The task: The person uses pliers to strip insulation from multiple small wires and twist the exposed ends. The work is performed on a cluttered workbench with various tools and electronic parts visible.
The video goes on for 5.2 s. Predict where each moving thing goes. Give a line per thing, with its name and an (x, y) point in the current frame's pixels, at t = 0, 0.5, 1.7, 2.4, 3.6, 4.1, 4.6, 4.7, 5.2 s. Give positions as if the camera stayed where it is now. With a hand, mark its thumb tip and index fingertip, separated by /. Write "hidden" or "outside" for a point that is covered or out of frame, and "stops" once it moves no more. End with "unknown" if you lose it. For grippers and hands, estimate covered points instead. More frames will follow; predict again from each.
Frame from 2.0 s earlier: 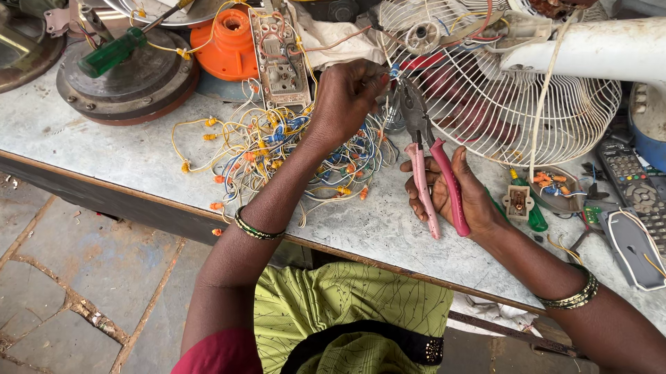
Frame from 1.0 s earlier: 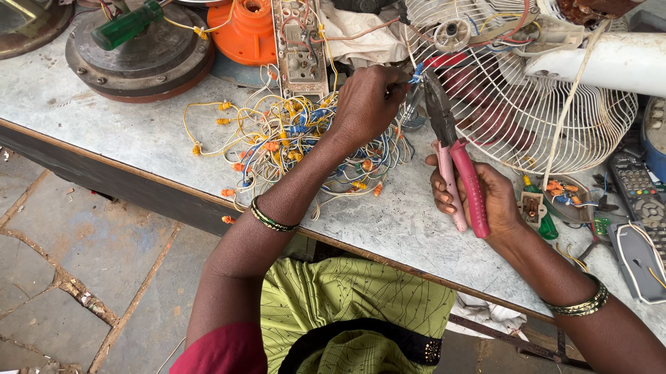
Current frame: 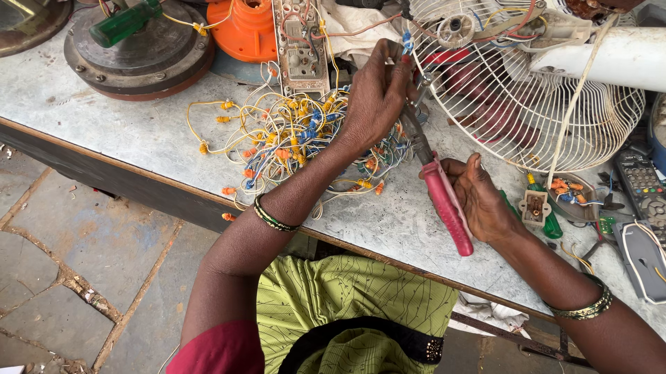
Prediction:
pliers with red and pink handles: (435, 175) (418, 174) stops
thin wire with blue connectors: (407, 46) (405, 43) (417, 46) (419, 48) (425, 51) (418, 50) stops
left hand: (408, 60)/(402, 62) (406, 60)/(400, 59) (411, 65)/(408, 60) (416, 66)/(407, 64) (420, 71)/(411, 65) (415, 71)/(407, 61) stops
right hand: (478, 156)/(427, 178) (434, 187)/(438, 164) (410, 205)/(430, 158) (412, 208)/(431, 156) (412, 209)/(430, 161) (463, 174)/(463, 163) (411, 207)/(434, 172) (413, 206)/(431, 182) (411, 202)/(421, 177)

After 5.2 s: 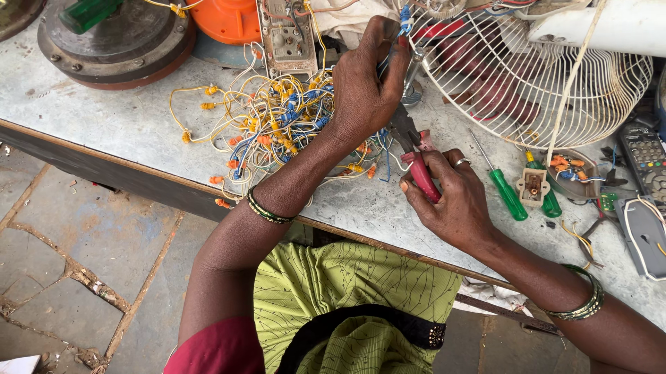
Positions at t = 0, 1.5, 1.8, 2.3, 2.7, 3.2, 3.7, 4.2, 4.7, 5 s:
pliers with red and pink handles: (415, 159) (472, 123) (476, 117) (467, 122) (462, 125) (458, 125) (474, 113) (458, 119) (458, 134) (451, 137)
thin wire with blue connectors: (405, 23) (408, 25) (413, 31) (413, 14) (418, 21) stops
left hand: (403, 44)/(394, 37) (398, 41)/(396, 32) (401, 48)/(400, 41) (401, 25)/(391, 31) (405, 34)/(391, 41) stops
right hand: (405, 188)/(416, 160) (506, 118)/(469, 145) (506, 134)/(468, 142) (508, 125)/(461, 143) (510, 127)/(454, 147) (446, 158)/(459, 124) (454, 154)/(474, 117) (443, 163)/(462, 101) (490, 165)/(462, 150) (490, 170)/(464, 157)

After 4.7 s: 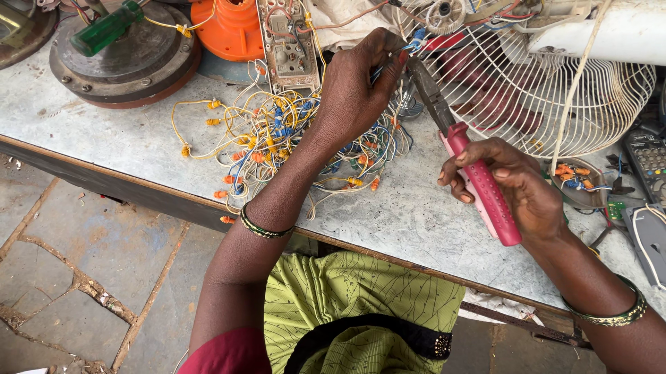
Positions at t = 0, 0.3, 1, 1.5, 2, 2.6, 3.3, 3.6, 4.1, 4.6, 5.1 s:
pliers with red and pink handles: (461, 149) (453, 153) (445, 164) (424, 172) (417, 169) stops
thin wire with blue connectors: (416, 41) (416, 40) (413, 39) (402, 26) (415, 35) (419, 42) (421, 47) stops
left hand: (404, 54)/(394, 51) (404, 55)/(393, 48) (402, 55)/(401, 61) (395, 51)/(389, 39) (405, 62)/(398, 42) (408, 69)/(403, 49) (409, 72)/(406, 51) stops
right hand: (494, 180)/(465, 165) (494, 186)/(467, 172) (501, 185)/(466, 159) (459, 213)/(433, 147) (465, 169)/(424, 200) (446, 185)/(438, 163) (456, 202)/(439, 164) stops

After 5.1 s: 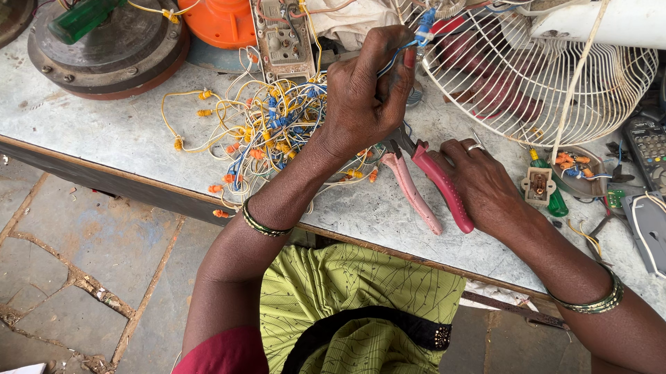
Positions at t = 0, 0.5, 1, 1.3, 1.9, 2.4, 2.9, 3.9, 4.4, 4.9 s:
thin wire with blue connectors: (424, 31) (428, 36) (431, 41) (430, 42) (426, 41) (426, 39) (427, 42) (410, 24) (419, 37) (425, 44)
left hand: (411, 58)/(407, 37) (415, 63)/(411, 41) (415, 70)/(414, 42) (416, 70)/(413, 45) (414, 70)/(409, 44) (413, 69)/(410, 42) (414, 70)/(412, 43) (402, 50)/(395, 30) (409, 61)/(405, 39) (413, 69)/(409, 45)
right hand: (454, 193)/(441, 152) (462, 155)/(447, 157) (463, 177)/(421, 181) (454, 179)/(409, 197) (449, 180)/(411, 200) (452, 175)/(419, 188) (439, 181)/(401, 189) (453, 179)/(419, 156) (444, 179)/(411, 208) (447, 172)/(424, 173)

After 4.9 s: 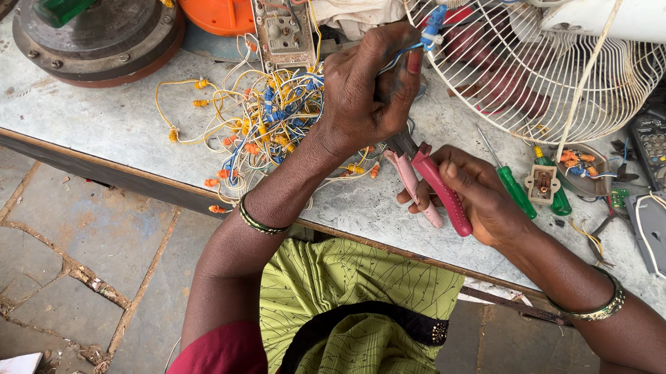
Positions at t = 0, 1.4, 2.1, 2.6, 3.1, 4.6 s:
pliers with red and pink handles: (417, 164) (420, 171) (467, 107) (484, 113) (490, 116) (486, 118)
thin wire with blue connectors: (431, 32) (440, 40) (413, 16) (425, 45) (439, 50) (436, 53)
left hand: (418, 59)/(414, 33) (425, 64)/(423, 43) (406, 28)/(392, 28) (419, 57)/(405, 52) (429, 60)/(419, 62) (419, 63)/(404, 69)
right hand: (450, 167)/(425, 168) (448, 173)/(407, 185) (503, 122)/(453, 129) (513, 122)/(468, 129) (523, 130)/(470, 135) (510, 155)/(470, 142)

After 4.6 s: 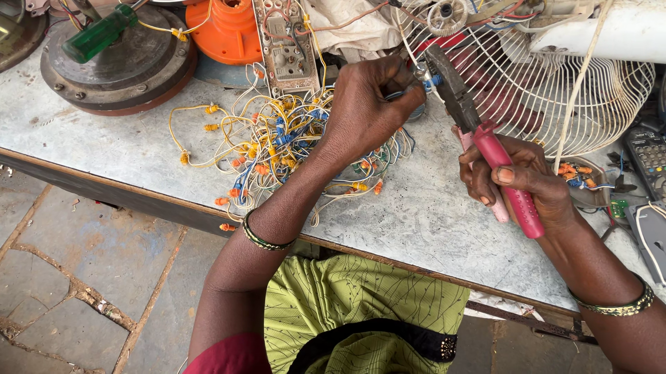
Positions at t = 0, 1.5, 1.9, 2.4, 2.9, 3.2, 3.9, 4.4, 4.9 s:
pliers with red and pink handles: (481, 139) (492, 128) (496, 130) (493, 136) (492, 140) (486, 145) (447, 145) (480, 129) (451, 128)
thin wire with blue connectors: (431, 80) (441, 80) (434, 70) (440, 78) (428, 74) (424, 72) (401, 75) (420, 107) (429, 127)
left hand: (415, 90)/(402, 95) (425, 101)/(442, 72) (429, 96)/(434, 81) (438, 102)/(433, 89) (442, 84)/(429, 72) (440, 83)/(438, 83) (427, 78)/(424, 72) (430, 90)/(431, 80) (448, 104)/(447, 101)
right hand: (505, 174)/(467, 161) (584, 139)/(481, 175) (598, 146)/(487, 181) (563, 159)/(497, 188) (556, 161)/(488, 185) (542, 174)/(486, 188) (454, 200)/(443, 178) (496, 159)/(481, 158) (485, 148)/(478, 150)

